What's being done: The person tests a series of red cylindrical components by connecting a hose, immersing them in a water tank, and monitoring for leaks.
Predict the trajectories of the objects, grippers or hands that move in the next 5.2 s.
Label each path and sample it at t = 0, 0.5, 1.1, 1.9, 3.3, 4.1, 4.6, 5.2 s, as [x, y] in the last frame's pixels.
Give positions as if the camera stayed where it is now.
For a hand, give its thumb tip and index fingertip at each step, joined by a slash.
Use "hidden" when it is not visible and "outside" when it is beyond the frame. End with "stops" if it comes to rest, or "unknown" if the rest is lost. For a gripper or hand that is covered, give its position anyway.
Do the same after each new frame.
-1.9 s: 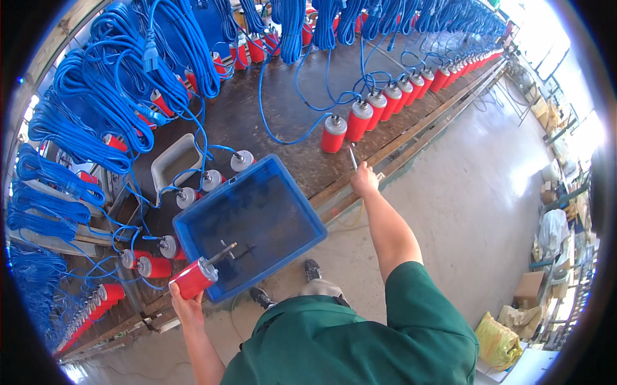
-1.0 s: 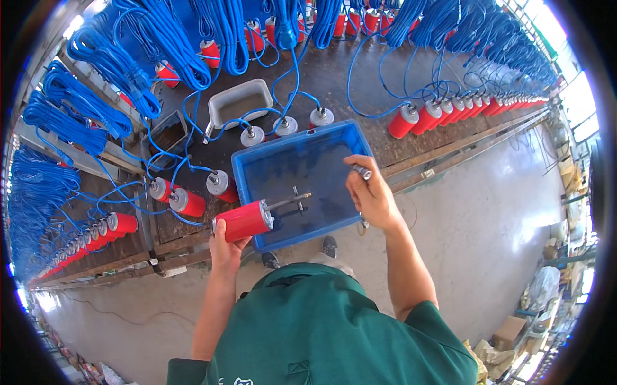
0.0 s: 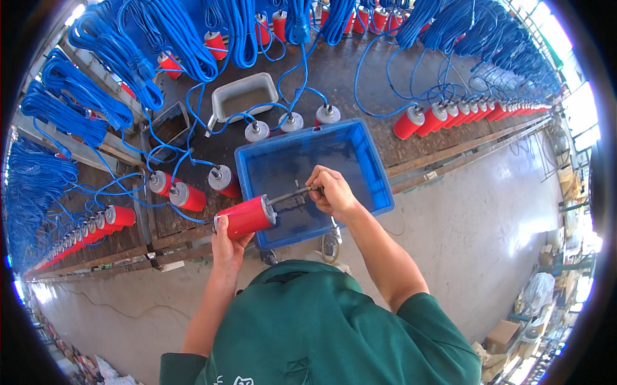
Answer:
red cylindrical motor with blue cable: [245, 218] [247, 217] [306, 189] [301, 191] stops
metal air chuck with yellow hose: [330, 212] [372, 181] [413, 165] [415, 153] stops
metal T-handle valve adapter: [293, 194] [293, 193] [346, 176] [337, 173] stops
left hand: [222, 212]/[233, 207] [226, 213]/[230, 209] [295, 179]/[283, 180] [284, 216]/[278, 207] [290, 224]/[285, 225] [288, 224]/[284, 225] [289, 224]/[285, 225] [298, 209]/[297, 188]
right hand: [317, 178]/[310, 181] [360, 157]/[357, 145] [415, 171]/[416, 171] [419, 172]/[417, 153] [379, 182]/[384, 166] stops

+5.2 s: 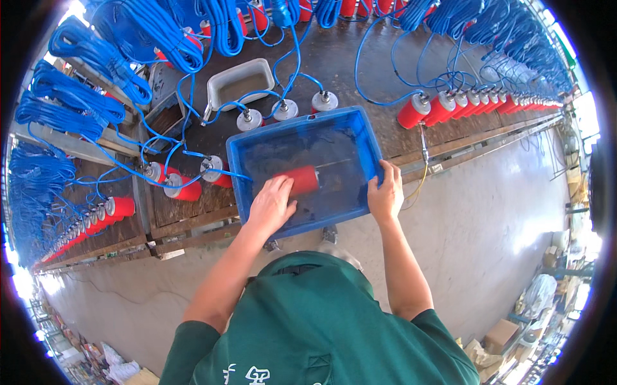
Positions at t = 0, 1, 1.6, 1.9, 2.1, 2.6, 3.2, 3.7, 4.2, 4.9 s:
red cylindrical motor with blue cable: [297, 181] [286, 180] [252, 199] [242, 213] [244, 213] [254, 206] [254, 213] [249, 214] stops
metal T-handle valve adapter: [335, 163] [328, 170] [296, 181] [279, 193] [276, 192] [295, 181] [293, 189] [281, 194] stops
left hand: [294, 200]/[292, 178] [275, 191]/[299, 156] [248, 215]/[269, 173] [245, 227]/[257, 188] [245, 224]/[254, 185] [253, 219]/[264, 178] [255, 225]/[266, 184] [249, 226]/[265, 186] stops
right hand: [377, 175]/[383, 158] [369, 174]/[376, 158] [303, 176]/[309, 187] [291, 186]/[287, 185] [292, 190]/[281, 170] [312, 184]/[309, 173] [307, 191]/[300, 178] [281, 194]/[286, 190] [279, 199]/[287, 189] [279, 203]/[291, 198]

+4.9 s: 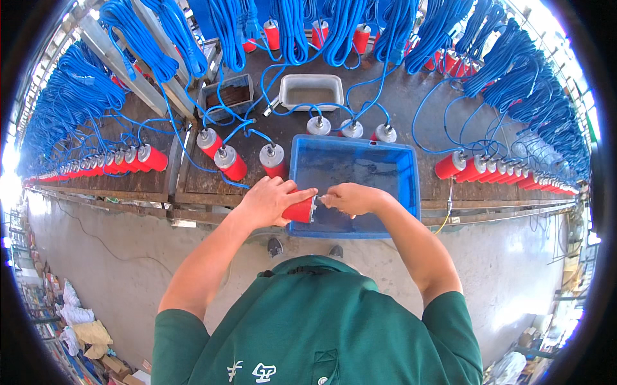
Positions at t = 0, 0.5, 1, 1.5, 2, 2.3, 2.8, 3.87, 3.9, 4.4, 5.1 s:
red cylindrical motor with blue cable: [293, 207] [296, 207] [294, 204] [250, 207] [181, 160] [190, 153] [191, 154] [184, 153] stops
red cylindrical motor with blue cable: [209, 142] [209, 142] [209, 142] [209, 142] [209, 142] [209, 142] [209, 142] [195, 184] [195, 189] [273, 208] [278, 203]
metal T-handle valve adapter: [330, 199] [330, 188] [328, 203] [335, 205] [366, 215] [361, 225] [359, 221] [351, 226] [350, 227] [356, 219] [330, 198]
left hand: [285, 219]/[316, 186] [286, 220]/[316, 188] [268, 207]/[245, 191] [243, 204]/[233, 192] [190, 157]/[172, 145] [199, 152]/[183, 135] [199, 152]/[182, 137] [201, 180]/[183, 170] [199, 187]/[181, 177] [252, 197]/[254, 193] [255, 185]/[266, 188]
right hand: [325, 206]/[335, 205] [319, 196]/[325, 186] [307, 215]/[312, 193] [318, 214]/[324, 184] [352, 213]/[356, 198] [346, 222]/[353, 210] [345, 218]/[350, 207] [355, 231]/[352, 226] [354, 231]/[352, 225] [364, 216]/[359, 211] [343, 200]/[342, 191]

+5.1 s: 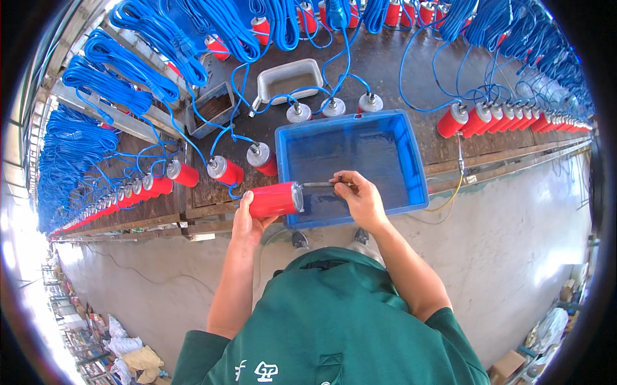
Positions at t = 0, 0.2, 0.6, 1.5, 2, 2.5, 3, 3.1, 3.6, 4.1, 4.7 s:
right hand: [339, 184]/[336, 175] [332, 181]/[330, 172] [331, 177]/[329, 169] [338, 172]/[331, 180] [336, 180]/[336, 183] [337, 183]/[339, 167] [336, 181]/[345, 181] [337, 170]/[346, 188] [342, 173]/[338, 173] [338, 170]/[345, 183] [340, 184]/[340, 174]

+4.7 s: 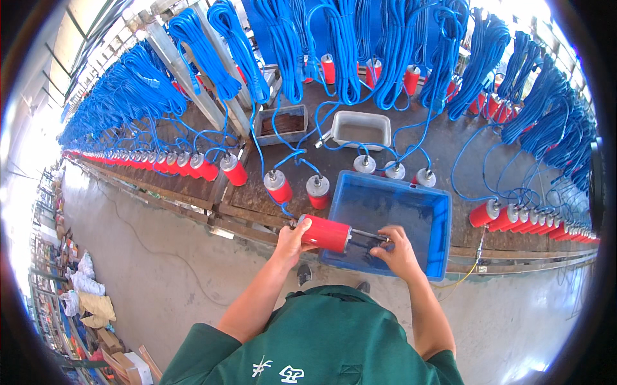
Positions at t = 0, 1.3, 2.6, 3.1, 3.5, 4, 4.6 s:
red cylindrical motor with blue cable: [324, 234] [313, 230] [321, 231] [321, 231] [343, 237] [374, 230] [376, 231]
metal air chuck with yellow hose: [480, 245] [478, 247] [396, 256] [392, 258] [505, 255] [477, 272] [481, 244]
metal T-handle valve adapter: [371, 236] [360, 234] [370, 229] [370, 229] [381, 240] [408, 236] [412, 229]
left hand: [308, 217]/[314, 219] [293, 212]/[302, 214] [303, 214]/[312, 217] [306, 216]/[312, 219] [342, 231]/[328, 214] [365, 221]/[360, 220] [360, 245]/[357, 236]
right hand: [380, 238]/[382, 230] [475, 250]/[477, 249] [398, 228]/[391, 225] [395, 226]/[391, 223] [501, 236]/[502, 224] [475, 280]/[476, 280] [477, 254]/[480, 242]

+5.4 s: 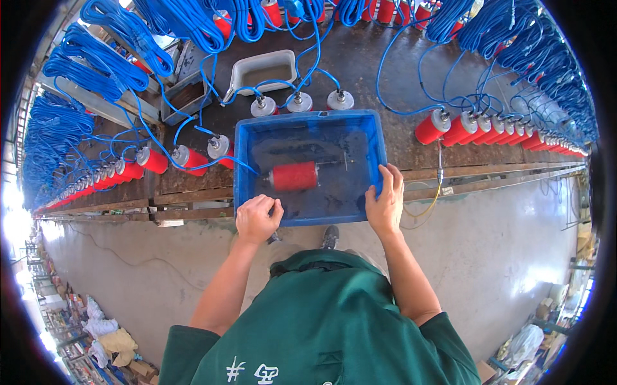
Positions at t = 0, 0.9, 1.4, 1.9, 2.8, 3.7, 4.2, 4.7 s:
metal T-handle valve adapter: [336, 163] [336, 163] [336, 163] [336, 163] [336, 163] [336, 163] [332, 164] [322, 176]
left hand: [278, 197]/[271, 206] [276, 198]/[269, 206] [276, 199]/[269, 207] [276, 199]/[269, 207] [276, 199]/[270, 206] [272, 141]/[277, 136] [288, 191]/[299, 159] [269, 189]/[293, 158]

